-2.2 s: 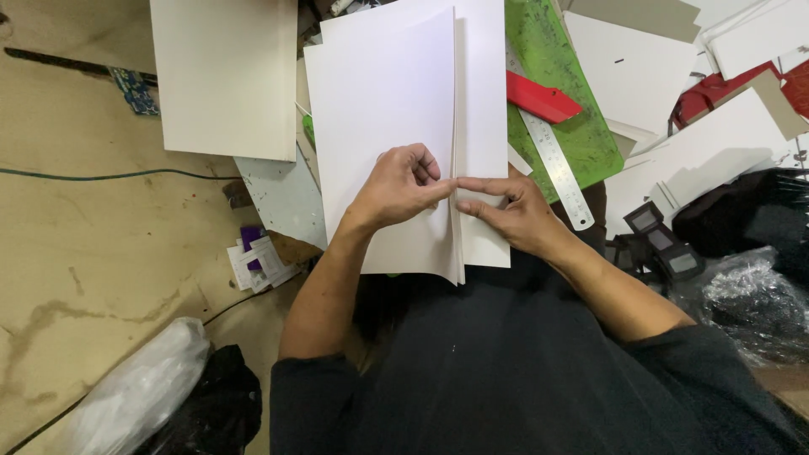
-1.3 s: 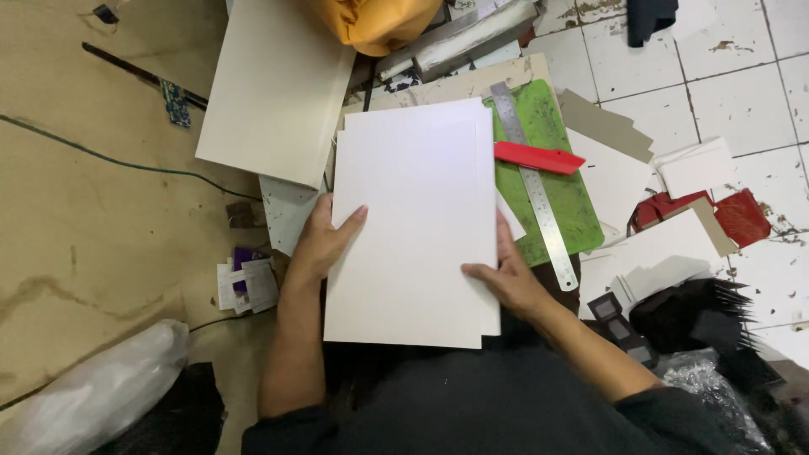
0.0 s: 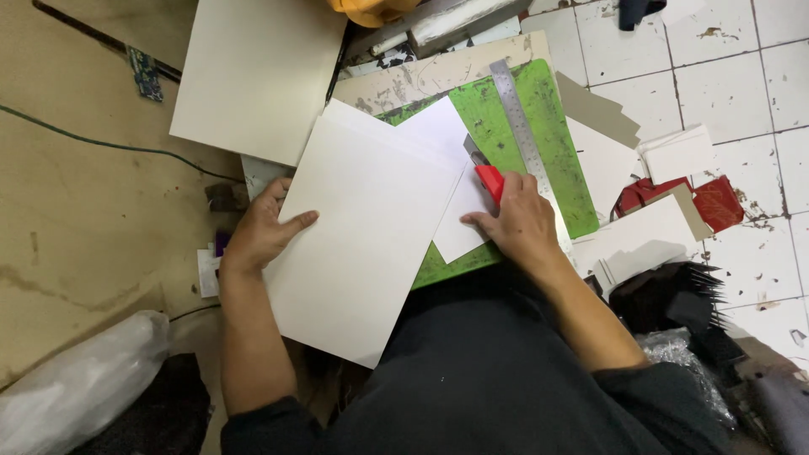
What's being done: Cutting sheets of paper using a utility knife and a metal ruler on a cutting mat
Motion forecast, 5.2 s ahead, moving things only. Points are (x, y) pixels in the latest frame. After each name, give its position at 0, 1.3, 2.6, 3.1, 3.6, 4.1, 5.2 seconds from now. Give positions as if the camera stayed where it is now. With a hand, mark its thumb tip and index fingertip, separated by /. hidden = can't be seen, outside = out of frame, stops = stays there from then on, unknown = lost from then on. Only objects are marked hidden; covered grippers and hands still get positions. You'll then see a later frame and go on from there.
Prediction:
stack of large white paper sheets: (359, 230) (441, 184) (446, 183) (446, 184) (444, 184) (445, 186) (453, 179)
red utility knife: (490, 179) (499, 190) (578, 136) (608, 173) (692, 223) (640, 240) (629, 234)
metal ruler: (531, 158) (531, 158) (537, 150) (555, 151) (655, 132) (587, 147) (640, 137)
left hand: (319, 211)/(307, 190) (431, 134)/(428, 120) (345, 207)/(320, 186) (349, 208)/(329, 188) (346, 209)/(327, 191) (354, 215)/(327, 193) (510, 97)/(510, 55)
right hand: (466, 220)/(503, 181) (489, 211)/(496, 175) (558, 150)/(562, 137) (578, 190)/(603, 169) (658, 228)/(665, 205) (613, 253)/(603, 232) (581, 242)/(577, 218)

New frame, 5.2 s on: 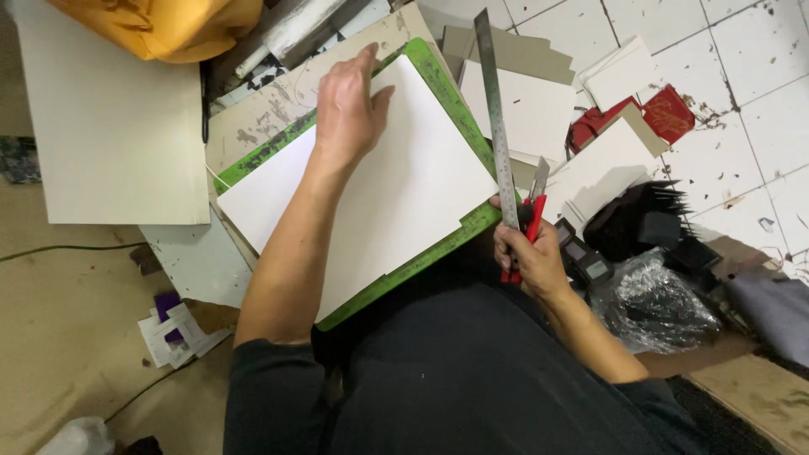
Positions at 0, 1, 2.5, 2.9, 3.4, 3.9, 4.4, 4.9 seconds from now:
stack of large white paper sheets: (362, 187) (350, 194) (341, 201) (337, 205) (342, 202) (344, 201) (346, 200) (340, 190)
red utility knife: (536, 212) (541, 205) (529, 194) (515, 258) (485, 247) (487, 237) (487, 230) (542, 218)
metal ruler: (497, 126) (478, 113) (454, 116) (421, 265) (419, 264) (424, 259) (430, 255) (459, 140)
left hand: (392, 87)/(375, 44) (226, 256)/(201, 239) (259, 266)/(175, 201) (222, 239)/(173, 210) (221, 234)/(184, 207) (227, 233)/(182, 207) (230, 230)/(184, 203) (229, 252)/(201, 230)
right hand: (499, 226)/(492, 199) (520, 216)/(516, 182) (510, 204)/(505, 173) (538, 249)/(476, 252) (477, 237)/(466, 230) (485, 215)/(469, 219) (506, 222)/(485, 213) (525, 208)/(512, 198)

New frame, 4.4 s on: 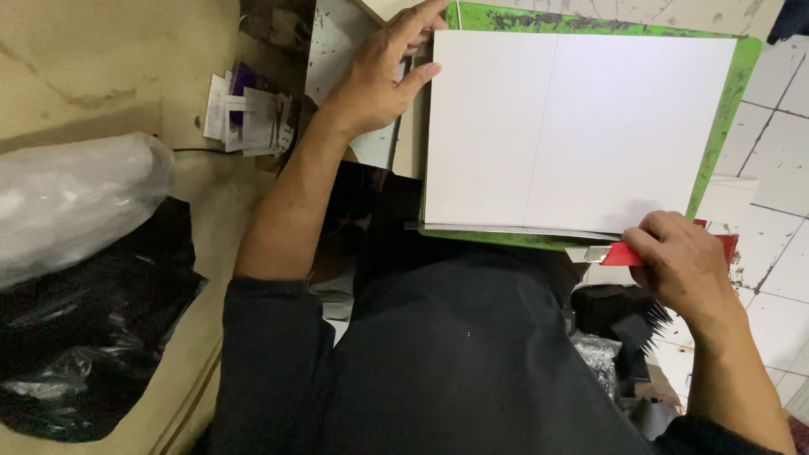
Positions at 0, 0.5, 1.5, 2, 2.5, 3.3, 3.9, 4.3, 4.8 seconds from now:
stack of large white paper sheets: (573, 135) (602, 115) (667, 122) (684, 125) (638, 112) (628, 114) (625, 110) (654, 113) (760, 130)
red utility knife: (619, 255) (701, 289) (679, 278) (676, 281) (684, 277) (694, 276) (688, 276) (687, 273) (701, 271)
metal ruler: (531, 233) (698, 157) (769, 149) (760, 152) (740, 150) (751, 148) (727, 147) (733, 144) (787, 137)
left hand: (436, 66)/outside (426, 89)/(413, 40) (432, 104)/(416, 57) (440, 113)/(424, 67) (440, 108)/(424, 62) (429, 105)/(418, 60) (436, 115)/(427, 71) (444, 124)/(429, 74) (431, 111)/(414, 54)
right hand: (642, 262)/(636, 241) (689, 268)/(691, 253) (666, 271)/(680, 248) (665, 273)/(679, 251) (669, 266)/(681, 248) (687, 255)/(675, 279) (680, 256)/(680, 247) (678, 257)/(682, 247) (698, 260)/(702, 245)

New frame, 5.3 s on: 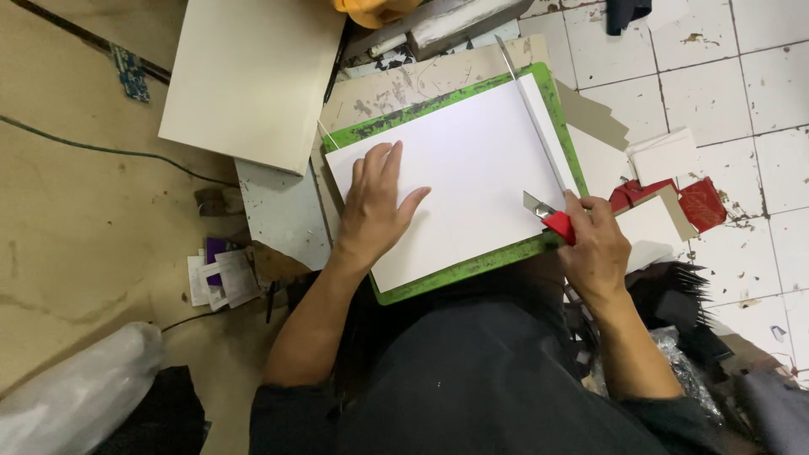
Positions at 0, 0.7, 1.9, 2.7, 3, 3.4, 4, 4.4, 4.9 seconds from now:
small white paper sheet: (470, 176) (458, 178) (434, 161) (434, 161) (434, 161) (434, 161) (434, 161) (406, 169) (398, 171)
red utility knife: (556, 222) (540, 194) (613, 138) (588, 125) (562, 144) (516, 127) stops
metal ruler: (537, 130) (529, 129) (544, 115) stops
green cutting mat: (458, 183) (458, 183) (473, 175) (470, 155) (468, 147) stops
left hand: (428, 192)/(399, 145) (438, 174)/(411, 119) (378, 300)/(382, 277) (384, 86)/(341, 30) outside outside (354, 195)/(337, 170) (358, 197)/(348, 173) (355, 196)/(348, 172)
right hand: (570, 234)/(570, 191) (520, 206)/(541, 170) (591, 147)/(589, 147) (567, 129)/(575, 121) (543, 156)/(555, 130) (511, 146)/(524, 106) (461, 179)/(472, 144) (432, 198)/(438, 168) (423, 207)/(429, 174)

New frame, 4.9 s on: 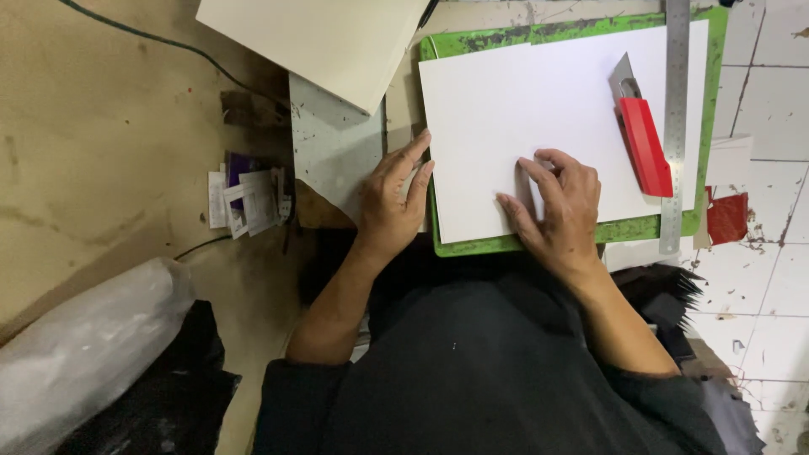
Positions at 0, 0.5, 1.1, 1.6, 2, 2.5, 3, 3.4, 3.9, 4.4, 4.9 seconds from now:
left hand: (429, 165)/(428, 134) (432, 166)/(431, 135) (440, 178)/(436, 147) (427, 151)/(420, 120) (408, 94)/(406, 38) (432, 106)/(414, 41) (433, 115)/(412, 42) (441, 145)/(414, 93) (439, 147)/(413, 97) (449, 173)/(432, 112) (473, 186)/(452, 119)
right hand: (502, 194)/(523, 159) (499, 208)/(522, 163) (503, 237)/(518, 162) (509, 240)/(521, 162) (511, 238)/(524, 164) (508, 235)/(520, 166) (505, 237)/(521, 167) (510, 222)/(522, 165) (508, 222)/(518, 164) (509, 221)/(519, 168) (538, 204)/(519, 170)

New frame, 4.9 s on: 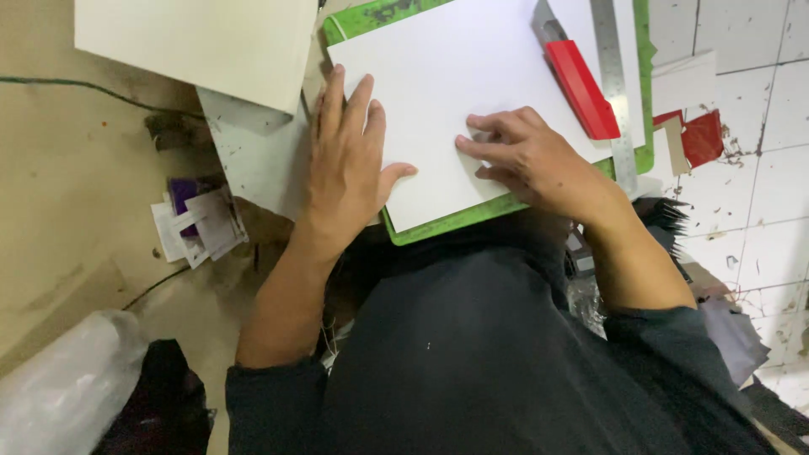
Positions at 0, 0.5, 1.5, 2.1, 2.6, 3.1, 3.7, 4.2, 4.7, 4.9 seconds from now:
red utility knife: (576, 76) (576, 76) (652, 93) (662, 141) (638, 187) (527, 228) (497, 232) (486, 233) stops
metal ruler: (612, 63) (612, 63) (617, 35) (619, 65) (586, 88) (470, 126) (469, 115) (460, 100) stops
left hand: (416, 169)/(377, 103) (452, 147)/(436, 52) (459, 149)/(439, 68) (456, 141)/(439, 47) (451, 141)/(431, 51) (448, 148)/(427, 49) (459, 149)/(437, 38) (450, 149)/(438, 38) stops
right hand: (484, 174)/(454, 143) (483, 173)/(460, 139) (618, 109)/(648, 122) (622, 165)/(648, 174) (598, 198)/(605, 171) (491, 224)/(504, 195) (483, 239)/(497, 201) stops

